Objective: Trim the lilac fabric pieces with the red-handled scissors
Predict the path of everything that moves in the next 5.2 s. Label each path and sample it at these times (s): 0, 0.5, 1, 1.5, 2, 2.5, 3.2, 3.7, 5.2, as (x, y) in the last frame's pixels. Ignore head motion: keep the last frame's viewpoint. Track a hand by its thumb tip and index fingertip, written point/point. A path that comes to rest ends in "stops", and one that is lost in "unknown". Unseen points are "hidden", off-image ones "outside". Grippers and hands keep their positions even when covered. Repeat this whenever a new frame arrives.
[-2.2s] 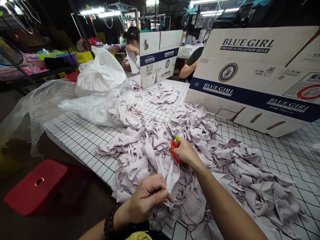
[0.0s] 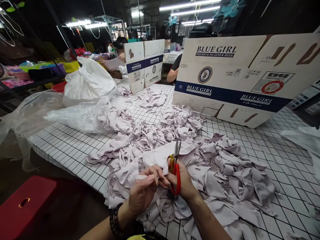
red and yellow handled scissors: (175, 167) (188, 169) (197, 170) (204, 168) (207, 177) (212, 195) (209, 198) (208, 198) (224, 179)
lilac fabric piece: (162, 160) (171, 165) (181, 168) (188, 173) (186, 191) (187, 192) (185, 195) stops
left hand: (154, 178)/(158, 183) (168, 167)/(166, 163) (189, 177)/(182, 179) (191, 176)/(192, 181) (194, 174)/(200, 180) (191, 172)/(193, 184) (191, 174)/(191, 186) (193, 174)/(190, 187) (191, 227)/(192, 220)
right hand: (160, 171)/(168, 166) (175, 173)/(180, 168) (191, 172)/(196, 172) (195, 169)/(199, 168) (184, 176)/(191, 172) (198, 194)/(214, 198) (194, 192)/(211, 198) (196, 193)/(216, 205) (198, 186)/(205, 188)

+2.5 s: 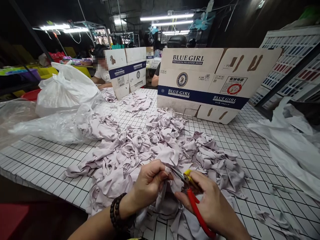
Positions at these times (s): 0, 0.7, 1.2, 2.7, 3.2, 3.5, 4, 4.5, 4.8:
red and yellow handled scissors: (189, 189) (186, 192) (186, 192) (193, 172) (166, 156) (156, 151) (145, 145) (155, 148) (152, 148)
lilac fabric piece: (165, 190) (163, 193) (162, 195) (161, 195) (99, 78) hidden hidden hidden hidden
lilac fabric piece: hidden hidden hidden hidden hidden hidden (134, 164) (141, 178) (142, 175)
left hand: (168, 170)/(171, 181) (168, 172)/(170, 184) (169, 172)/(169, 185) (165, 222)/(169, 215) (103, 73)/(103, 73) (128, 130)/(121, 132) (129, 158)/(127, 162) (133, 168)/(132, 168) (142, 158)/(140, 161)
right hand: (178, 190)/(191, 191) (174, 189)/(189, 192) (176, 189)/(192, 198) (172, 182)/(180, 183) unknown

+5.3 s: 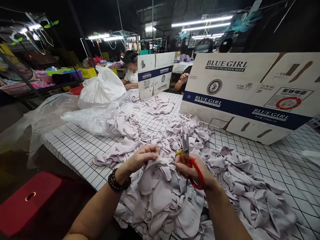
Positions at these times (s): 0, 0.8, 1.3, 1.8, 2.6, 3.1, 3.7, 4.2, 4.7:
red and yellow handled scissors: (188, 160) (178, 216) (160, 178) (186, 149) (184, 178) (195, 201) (193, 201) (194, 203) (194, 205)
lilac fabric piece: (161, 177) (161, 194) (149, 182) (160, 165) (172, 194) (173, 203) (171, 206) (171, 207) (170, 208)
left hand: (160, 155)/(157, 156) (165, 191)/(167, 190) (155, 194)/(159, 192) (160, 180)/(169, 182) (171, 183)/(179, 190) (174, 180)/(176, 193) (171, 183)/(175, 194) stops
right hand: (173, 165)/(176, 166) (177, 216)/(180, 226) (154, 185)/(149, 181) (174, 155)/(175, 152) (169, 179)/(176, 177) (188, 205)/(198, 201) (184, 201)/(193, 199) (186, 202)/(199, 206) (184, 203)/(201, 210)

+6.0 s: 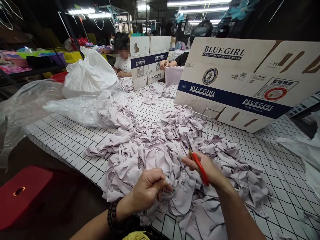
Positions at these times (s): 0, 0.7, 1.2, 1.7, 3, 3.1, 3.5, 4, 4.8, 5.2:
red and yellow handled scissors: (194, 157) (179, 152) (172, 172) (192, 183) (201, 212) (200, 215) (197, 215) (193, 203) (193, 207) (193, 208)
lilac fabric piece: (167, 181) (162, 175) (156, 192) (169, 205) (175, 229) (174, 229) (173, 222) (172, 209) stops
left hand: (170, 180)/(170, 194) (157, 149)/(153, 150) (156, 166)/(161, 168) (169, 192)/(168, 193) (177, 204)/(178, 198) (179, 204)/(180, 199) (175, 200)/(176, 205) (173, 188)/(171, 197) (176, 190)/(177, 198) (176, 191)/(179, 199)
right hand: (179, 159)/(187, 162) (174, 155)/(176, 153) (159, 177)/(168, 170) (177, 186)/(183, 180) (185, 216)/(198, 213) (186, 221)/(203, 221) (184, 221)/(199, 220) (183, 210)/(192, 204) (182, 210)/(197, 213) (182, 208)/(199, 214)

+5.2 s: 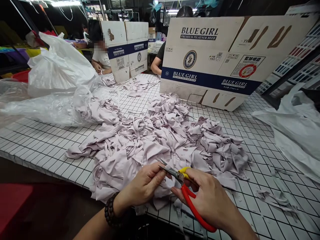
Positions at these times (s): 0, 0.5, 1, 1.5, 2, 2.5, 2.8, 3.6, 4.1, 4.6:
red and yellow handled scissors: (185, 185) (185, 185) (185, 185) (185, 187) (185, 188) (181, 174) (199, 168) (177, 146) (170, 138) (146, 139)
lilac fabric piece: hidden hidden hidden hidden hidden hidden hidden hidden (143, 134) (129, 141)
left hand: (165, 172)/(170, 179) (166, 175)/(168, 184) (166, 175)/(168, 185) (165, 176)/(168, 185) (165, 176)/(168, 186) (161, 170)/(164, 183) (160, 193)/(161, 175) unknown
right hand: (174, 187)/(190, 189) (175, 187)/(187, 186) (175, 189)/(188, 189) (174, 192)/(189, 192) (173, 189)/(193, 194) (167, 186)/(174, 172) (170, 180)/(178, 176) unknown

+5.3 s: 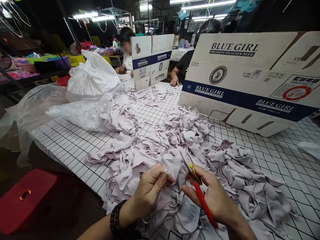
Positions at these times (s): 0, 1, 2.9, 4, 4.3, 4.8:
red and yellow handled scissors: (195, 181) (188, 194) hidden (187, 216) (213, 190) (189, 168)
lilac fabric piece: (167, 175) (166, 188) (162, 174) (174, 203) (175, 198) (161, 168)
left hand: (167, 173)/(173, 183) (170, 177)/(174, 187) (148, 188)/(148, 203) (187, 173)/(186, 187) (175, 169)/(181, 171) (177, 181)/(182, 184)
right hand: (180, 188)/(188, 183) (181, 193)/(194, 199) unknown

